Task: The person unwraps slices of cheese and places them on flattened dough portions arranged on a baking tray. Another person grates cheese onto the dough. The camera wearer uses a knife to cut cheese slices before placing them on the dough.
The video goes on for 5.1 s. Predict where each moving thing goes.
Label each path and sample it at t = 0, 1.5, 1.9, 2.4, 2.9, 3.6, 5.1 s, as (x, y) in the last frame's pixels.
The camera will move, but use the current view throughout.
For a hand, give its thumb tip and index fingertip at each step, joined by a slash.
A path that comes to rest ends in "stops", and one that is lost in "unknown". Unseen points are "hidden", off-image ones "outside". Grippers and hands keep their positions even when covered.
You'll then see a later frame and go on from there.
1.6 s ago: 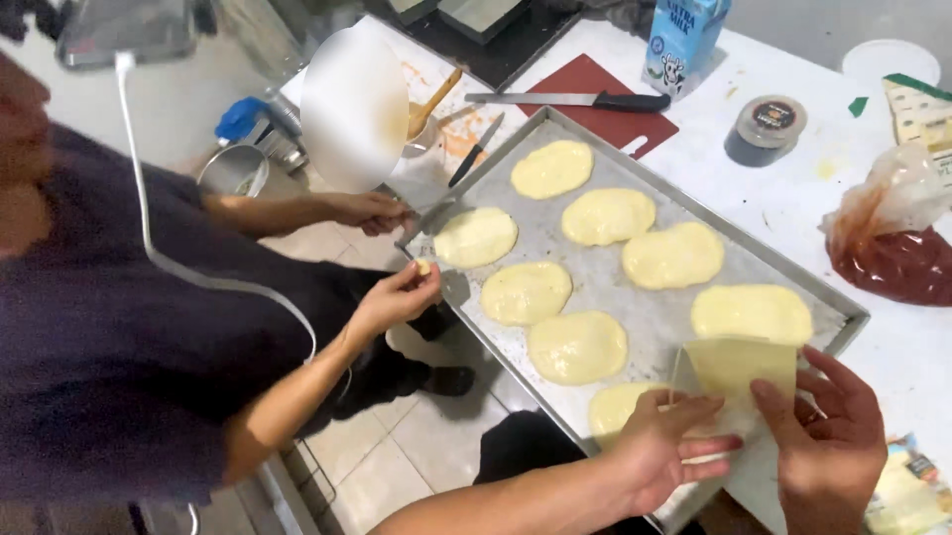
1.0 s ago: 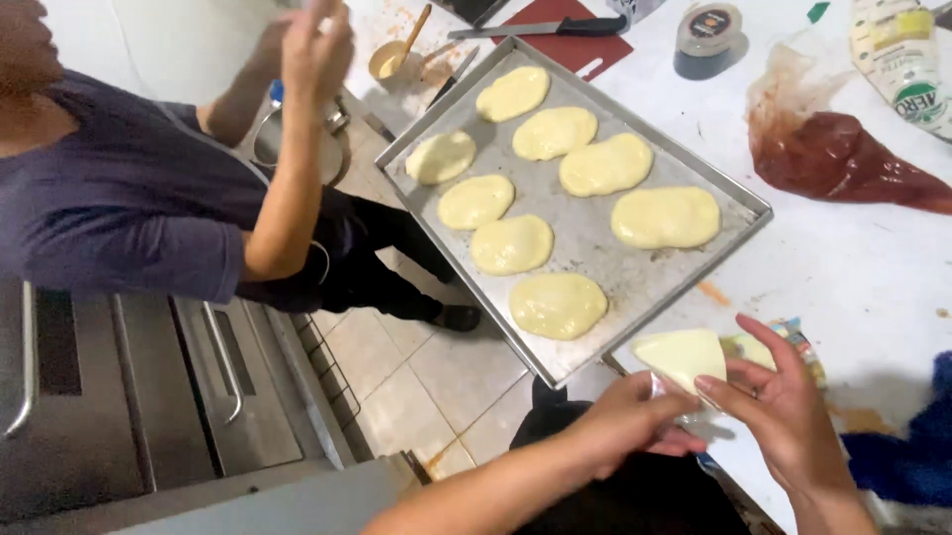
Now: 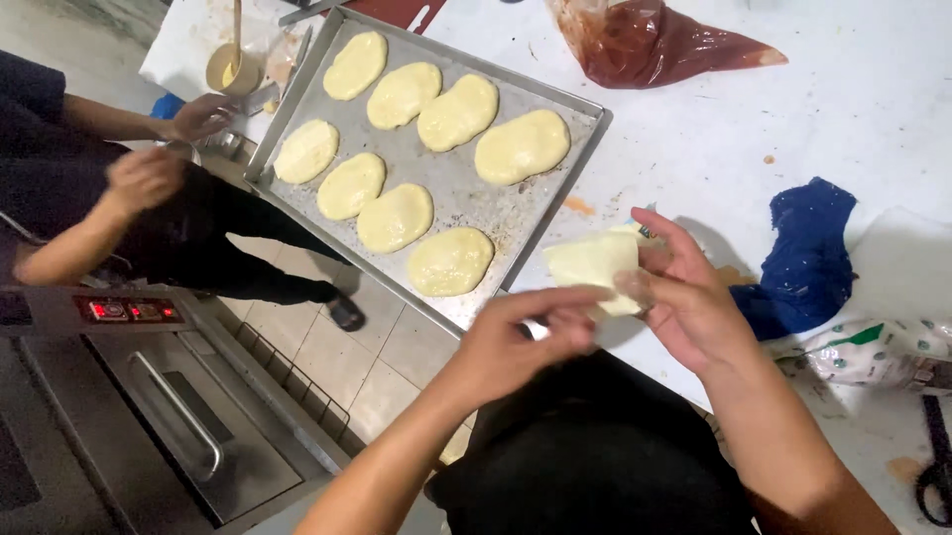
pale yellow cheese slice: (595, 267) (554, 307) (556, 325) (535, 287) (550, 323) (572, 380) (590, 288)
clear plastic cheese wrapper: (598, 276) (560, 342) (555, 340) (550, 323) (547, 337) (568, 417) (595, 301)
left hand: (584, 312)/(584, 286) (553, 306)/(549, 291) (533, 295)/(526, 297) (535, 292)/(517, 282) (529, 321)/(520, 320) (556, 391)/(534, 375) (559, 380)/(507, 342)
right hand: (626, 282)/(641, 217) (562, 289)/(562, 285) (561, 297)/(557, 293) (550, 278)/(551, 273) (563, 313)/(556, 320) (603, 355)/(612, 380) (645, 265)/(635, 267)

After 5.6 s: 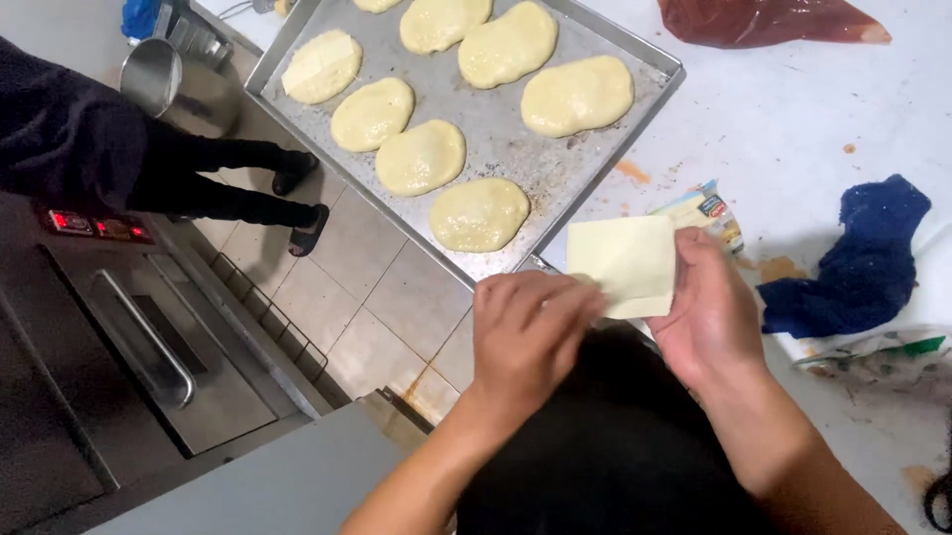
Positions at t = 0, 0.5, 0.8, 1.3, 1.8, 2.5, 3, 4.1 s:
pale yellow cheese slice: (622, 265) (611, 277) (595, 286) (581, 294) (588, 296) (612, 299) (640, 292) (578, 222)
clear plastic cheese wrapper: (622, 267) (594, 248) (588, 244) (571, 247) (573, 252) (595, 222) (616, 211) (527, 223)
left hand: (598, 300)/(597, 286) (547, 266)/(548, 229) (538, 257)/(545, 226) (537, 264)/(536, 221) (533, 273)/(540, 226) (537, 178)/(570, 152) (614, 234)/(618, 242) (508, 162)/(581, 118)
right hand: (687, 242)/(659, 235) (651, 257)/(640, 236) (618, 281)/(632, 238) (588, 303)/(593, 237) (572, 323)/(585, 233) (605, 334)/(603, 273) (652, 279)/(643, 260) (611, 205)/(610, 164)

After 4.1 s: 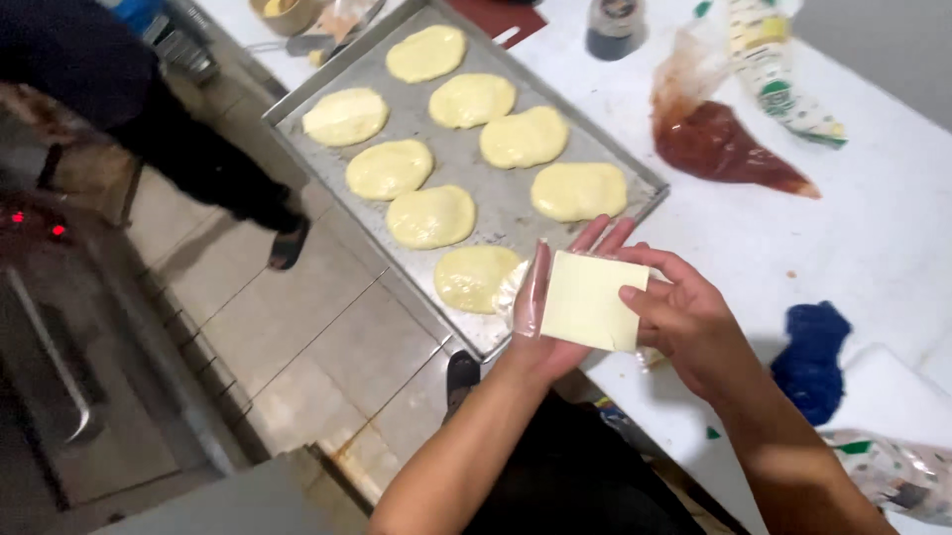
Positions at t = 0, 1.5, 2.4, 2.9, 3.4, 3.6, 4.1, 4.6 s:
pale yellow cheese slice: (593, 300) (398, 216) (275, 116) (242, 117) (246, 117) (257, 103) (333, 105) (383, 167)
clear plastic cheese wrapper: (547, 294) (359, 205) (265, 110) (224, 110) (236, 107) (238, 93) (334, 83) (386, 137)
small black-handled knife: (361, 24) (361, 24) (361, 24) (348, 43) (397, 62) (421, 72) (496, 101) (450, 208)
left hand: (541, 238)/(607, 213) (360, 165)/(428, 142) (248, 87)/(298, 85) (214, 101)/(265, 89) (226, 100)/(271, 89) (237, 84)/(282, 75) (332, 75)/(370, 83) (375, 134)/(434, 150)
right hand: (626, 290)/(623, 254) (432, 195)/(450, 164) (398, 98)/(400, 97) (359, 66)/(354, 74) (345, 10)/(343, 18) outside (513, 149)/(522, 127) (512, 237)/(501, 212)

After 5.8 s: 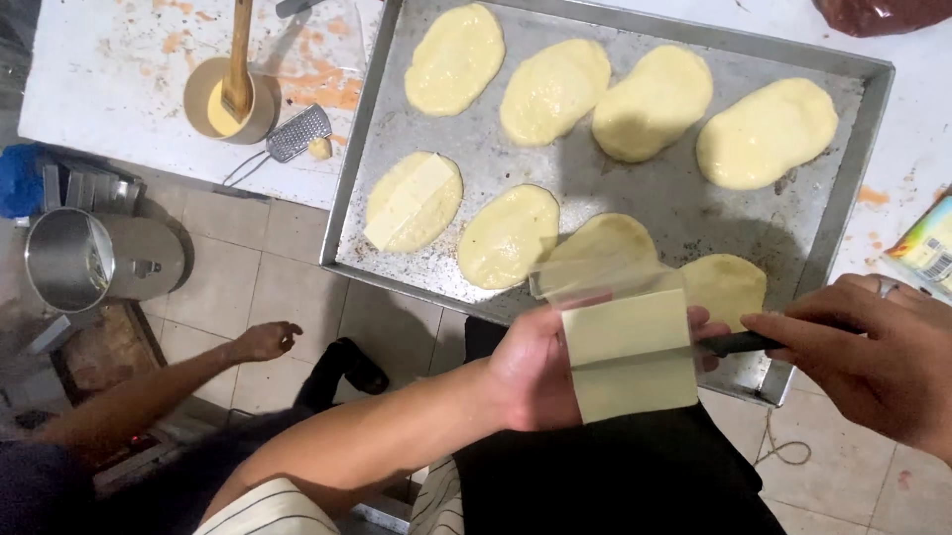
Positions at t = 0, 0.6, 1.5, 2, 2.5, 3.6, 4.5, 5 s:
pale yellow cheese slice: (629, 355) (633, 356) (612, 348) (614, 351) (616, 357) hidden (624, 343) (608, 346)
small black-handled knife: (705, 348) (709, 349) (691, 346) (693, 351) (695, 354) hidden (748, 365) (781, 369)
left hand: (615, 289)/(706, 318) (616, 288)/(711, 320) (602, 280)/(688, 317) (598, 283)/(692, 317) (602, 286)/(691, 325) (592, 278)/(618, 305) (615, 274)/(690, 322) (595, 278)/(671, 326)
right hand: (785, 348)/(752, 316) (782, 354)/(757, 319) (769, 356)/(737, 324) (771, 364)/(738, 326) (775, 362)/(741, 327) (718, 368)/(707, 344) (860, 411)/(797, 349) (824, 451)/(833, 344)

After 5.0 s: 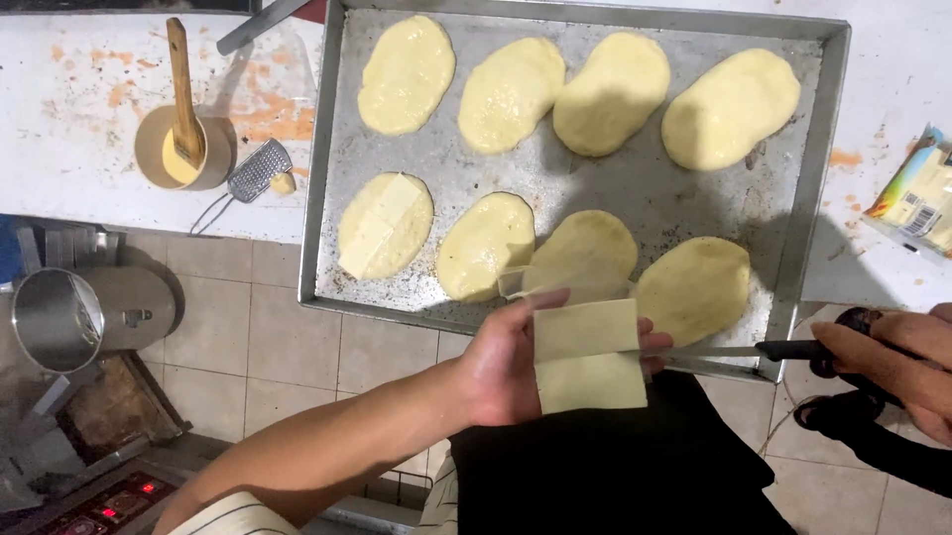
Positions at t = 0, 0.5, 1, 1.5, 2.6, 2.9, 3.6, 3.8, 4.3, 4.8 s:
pale yellow cheese slice: (589, 355) (571, 343) (592, 344) (592, 350) (419, 319) (277, 355) (234, 313) (237, 265) (337, 194) (388, 199)
clear plastic cheese wrapper: (571, 303) (555, 298) (567, 295) (568, 300) (399, 272) (265, 343) (209, 304) (205, 255) (311, 175) (362, 175)
small black-handled knife: (765, 351) (808, 345) (682, 349) (689, 345) (822, 154) (425, 109) outside outside stops
left hand: (566, 290)/(649, 326) (550, 283)/(627, 307) (556, 279)/(653, 303) (557, 282)/(649, 309) (359, 291)/(436, 254) (212, 353)/(265, 290) (176, 320)/(216, 258) (181, 278)/(216, 212) (270, 187)/(328, 124) (320, 185)/(389, 126)
right hand: (819, 423)/(815, 316) (828, 411)/(815, 316) (761, 372)/(729, 318) (765, 358)/(737, 319) (886, 179)/(866, 164) (457, 89)/(450, 88) outside (371, 2)/outside (392, 188)/(373, 145) (423, 190)/(407, 156)

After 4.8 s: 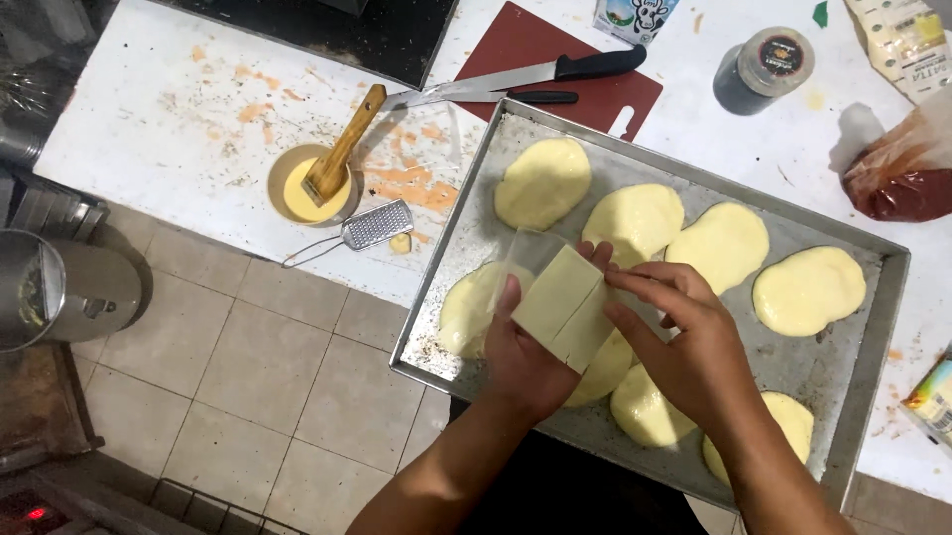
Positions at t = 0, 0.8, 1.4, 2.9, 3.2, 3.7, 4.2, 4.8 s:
pale yellow cheese slice: (568, 306) (581, 315) (583, 324) (589, 322) (580, 316) (571, 306) (559, 305) (392, 312)
clear plastic cheese wrapper: (547, 278) (561, 283) (566, 289) (573, 295) (569, 295) (565, 295) (555, 296) (392, 305)
half strip of cheese: hidden hidden hidden hidden (602, 353) (597, 360) (592, 380) (687, 332)
left hand: (508, 277)/(582, 242) (518, 275)/(585, 269) (518, 287)/(581, 289) (536, 301)/(594, 287) (532, 301)/(594, 290) (524, 300)/(576, 283) (515, 296)/(568, 282) (337, 325)/(400, 279)
right hand: (612, 310)/(605, 277) (628, 300)/(611, 301) (651, 322)/(639, 305) (632, 339)/(633, 327) (633, 344)/(630, 329) (626, 362)/(623, 336) (621, 390)/(616, 362) (723, 323)/(725, 303)

